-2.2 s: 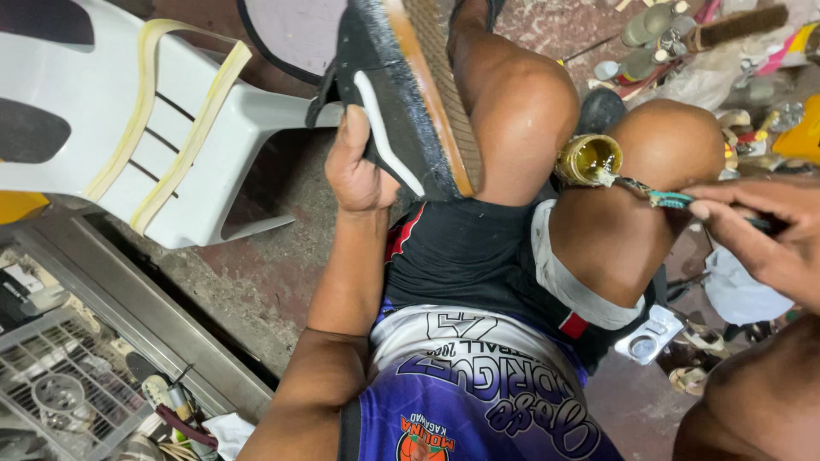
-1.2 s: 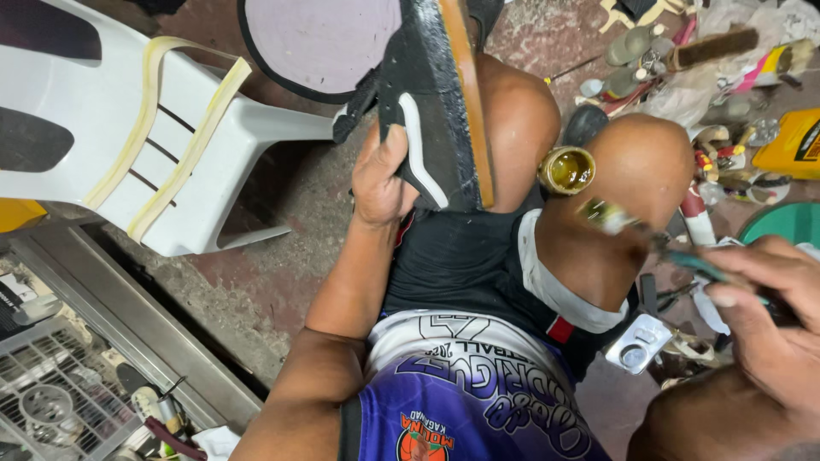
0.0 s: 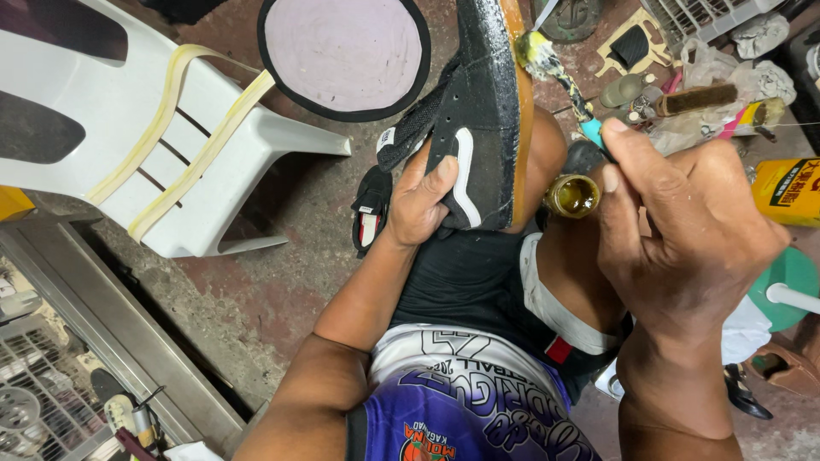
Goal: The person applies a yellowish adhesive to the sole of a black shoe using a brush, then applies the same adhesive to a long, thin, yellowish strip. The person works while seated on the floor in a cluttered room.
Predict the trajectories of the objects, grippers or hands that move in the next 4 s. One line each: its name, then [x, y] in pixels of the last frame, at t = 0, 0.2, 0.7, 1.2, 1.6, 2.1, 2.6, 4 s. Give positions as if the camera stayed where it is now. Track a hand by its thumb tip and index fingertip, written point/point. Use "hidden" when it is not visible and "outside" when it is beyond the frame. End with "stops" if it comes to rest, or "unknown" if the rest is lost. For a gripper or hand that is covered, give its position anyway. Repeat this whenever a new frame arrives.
black sneaker with white stripe and gum sole: [479, 118] [473, 115] [471, 106] [468, 104] [457, 100] [437, 92] [448, 98] [436, 107]
teal-handled glue toothbrush: [589, 125] [583, 132] [573, 145] [563, 163] [552, 170] [549, 184] [611, 159] [570, 181]
left hand: [446, 160]/[473, 122] [440, 151]/[468, 112] [435, 129]/[462, 96] [424, 108]/[457, 84] [410, 88]/[446, 65] [379, 62]/[434, 47] [388, 112]/[424, 63] [433, 150]/[425, 92]
right hand: [616, 169]/[616, 136] [605, 174]/[608, 146] [592, 182]/[595, 154] [589, 198]/[582, 164] [580, 201]/[572, 173] [580, 219]/[569, 189] [609, 190]/[583, 192] [586, 204]/[593, 182]

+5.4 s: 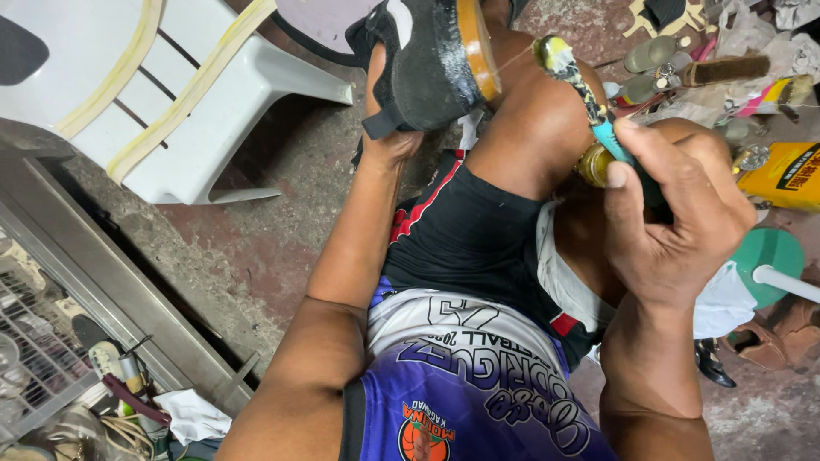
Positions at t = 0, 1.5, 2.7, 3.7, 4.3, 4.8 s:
black sneaker with white stripe and gum sole: [425, 61] [420, 48] [411, 65] [402, 71] [434, 68] [442, 77]
teal-handled glue toothbrush: [602, 129] [573, 109] [503, 78] [640, 172] [617, 151] [583, 124]
left hand: [438, 97]/[414, 26] [399, 60]/[410, 40] [355, 54]/[401, 27] [328, 110]/[370, 66] [383, 77]/[425, 53] [407, 89]/[440, 71]
right hand: [614, 167]/[629, 135] [578, 144]/[595, 114] [539, 113]/[525, 81] [655, 180]/[667, 165] [655, 193]/[661, 158] [619, 160]/[614, 129]

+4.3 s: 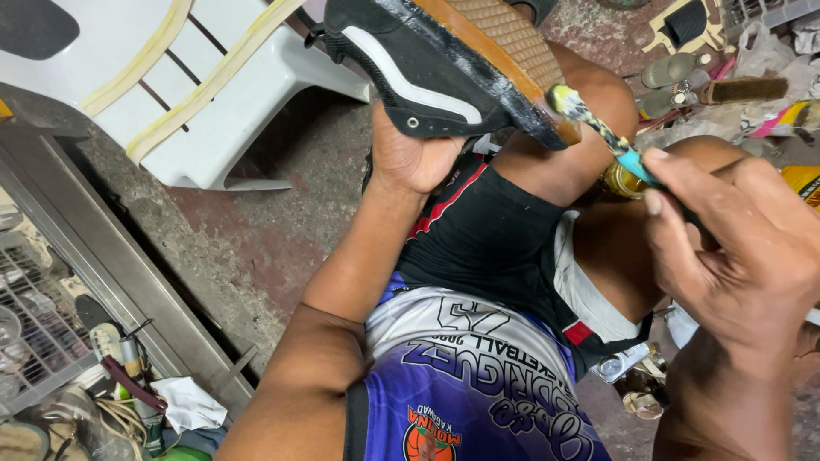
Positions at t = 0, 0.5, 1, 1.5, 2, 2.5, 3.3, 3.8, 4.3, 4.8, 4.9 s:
black sneaker with white stripe and gum sole: [448, 67] [456, 75] [465, 80] [478, 79] [475, 62] [423, 62] [407, 61] [379, 52] [434, 63] [437, 67] [433, 71]
teal-handled glue toothbrush: [629, 159] [596, 129] [562, 85] [702, 23] [717, 137] [611, 93] [625, 115] [681, 196] [719, 209] [643, 139] [624, 125]
left hand: [397, 73]/[440, 50] [420, 85]/[454, 70] [437, 91]/[470, 75] [402, 62]/[468, 50] [429, 93]/[447, 62] [447, 112]/[445, 82] [407, 77]/[423, 68] [363, 81]/[378, 49] [430, 126]/[435, 70] [502, 148]/[499, 118] [504, 150]/[497, 118]
right hand: [666, 203]/[674, 167] [631, 167]/[628, 136] [611, 140]/[594, 97] [690, 76]/[708, 28] [721, 199]/[736, 160] [656, 153]/[649, 106] [671, 173]/[667, 135] [709, 235]/[712, 215] [734, 211]/[725, 199] [678, 182]/[682, 134] [658, 154]/[661, 109]

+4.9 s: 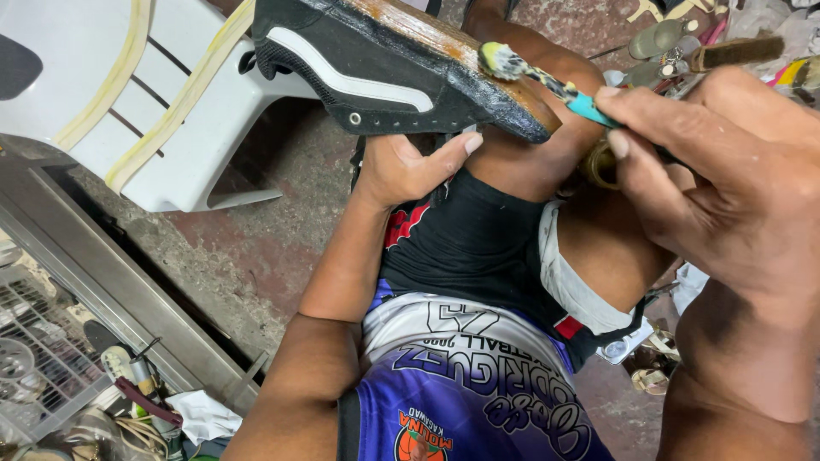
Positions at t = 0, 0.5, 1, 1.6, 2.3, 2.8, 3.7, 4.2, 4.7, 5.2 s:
black sneaker with white stripe and gum sole: [391, 70] [385, 67] [384, 64] [404, 80] [389, 66] [372, 77] [374, 62] [382, 68] [397, 83] [399, 89]
teal-handled glue toothbrush: [582, 105] [605, 126] [620, 150] [585, 83] [638, 163] [622, 168] [555, 117] [531, 112] [527, 110] [539, 114]
left hand: [474, 141]/[462, 110] [457, 134]/[456, 104] [449, 129]/[450, 95] [468, 145]/[460, 112] [368, 97]/[382, 82] [363, 105]/[365, 67] [349, 101]/[377, 60] [369, 102]/[400, 66] [378, 90]/[408, 63] [415, 101]/[419, 62]
right hand: [620, 131]/[615, 85] [645, 170]/[637, 123] [656, 194]/[656, 150] [604, 122]/[608, 81] [660, 204]/[665, 169] [643, 180]/[665, 182] [580, 137]/[587, 104] [561, 137]/[564, 100] [561, 141]/[560, 103] [568, 136]/[575, 102]

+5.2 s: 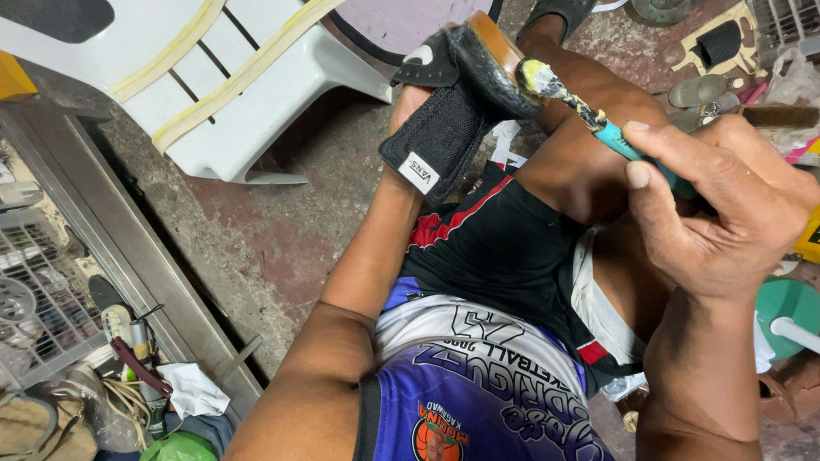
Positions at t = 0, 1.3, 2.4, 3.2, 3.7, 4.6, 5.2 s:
black sneaker with white stripe and gum sole: [461, 90] [388, 70] [466, 80] [474, 66] [444, 64] [482, 98] [517, 113]
teal-handled glue toothbrush: [610, 136] [753, 235] [695, 191] [689, 123] [652, 125] [669, 209] [674, 223]
left hand: [476, 103]/[484, 67] [418, 118]/[416, 96] [480, 128]/[483, 103] [467, 89]/[468, 60] [426, 83]/[433, 59] [396, 50]/[446, 32] [433, 58]/[487, 48]
right hand: [635, 161]/[650, 130] [769, 257]/[771, 235] [718, 232]/[733, 193] [711, 184]/[731, 143] [678, 164]/[694, 126] [680, 219]/[691, 210] [676, 249]/[687, 225]

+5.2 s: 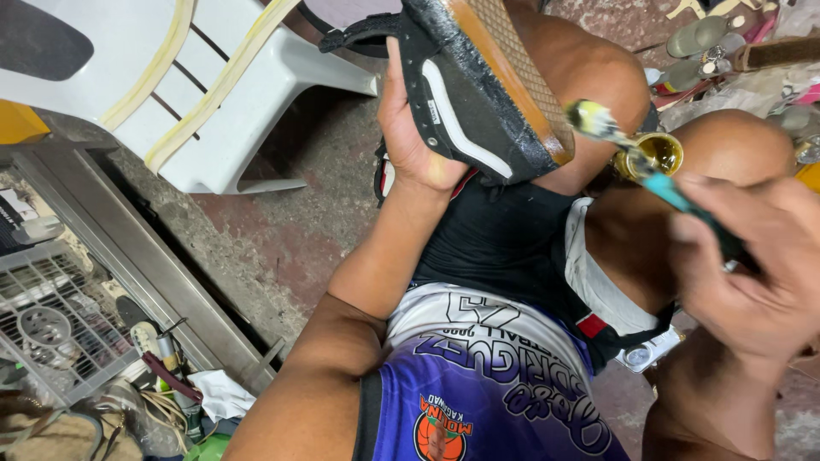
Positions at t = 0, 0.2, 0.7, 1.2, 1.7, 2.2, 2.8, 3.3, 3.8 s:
black sneaker with white stripe and gum sole: [484, 90] [489, 91] [501, 98] [509, 105] [487, 92] [452, 83] [433, 88] [484, 102] [480, 109]
teal-handled glue toothbrush: [659, 184] [620, 171] [591, 121] [582, 29] [596, 128] [737, 207] [680, 174] [637, 215] [604, 188]
left hand: [390, 45]/[442, 27] [396, 43]/[453, 25] [413, 49]/[471, 37] [427, 52]/[480, 43] [403, 35]/[457, 16] [385, 48]/[413, 31] [384, 76]/[425, 61] [400, 42]/[454, 17] [395, 57]/[444, 25]
right hand: [663, 212]/[672, 185] [642, 202]/[652, 174] [618, 159]/[621, 128] [617, 103]/[613, 60] [619, 156]/[626, 129] [757, 229]/[753, 205] [691, 195]/[682, 184] [659, 241]/[669, 218] [629, 216]/[628, 190]

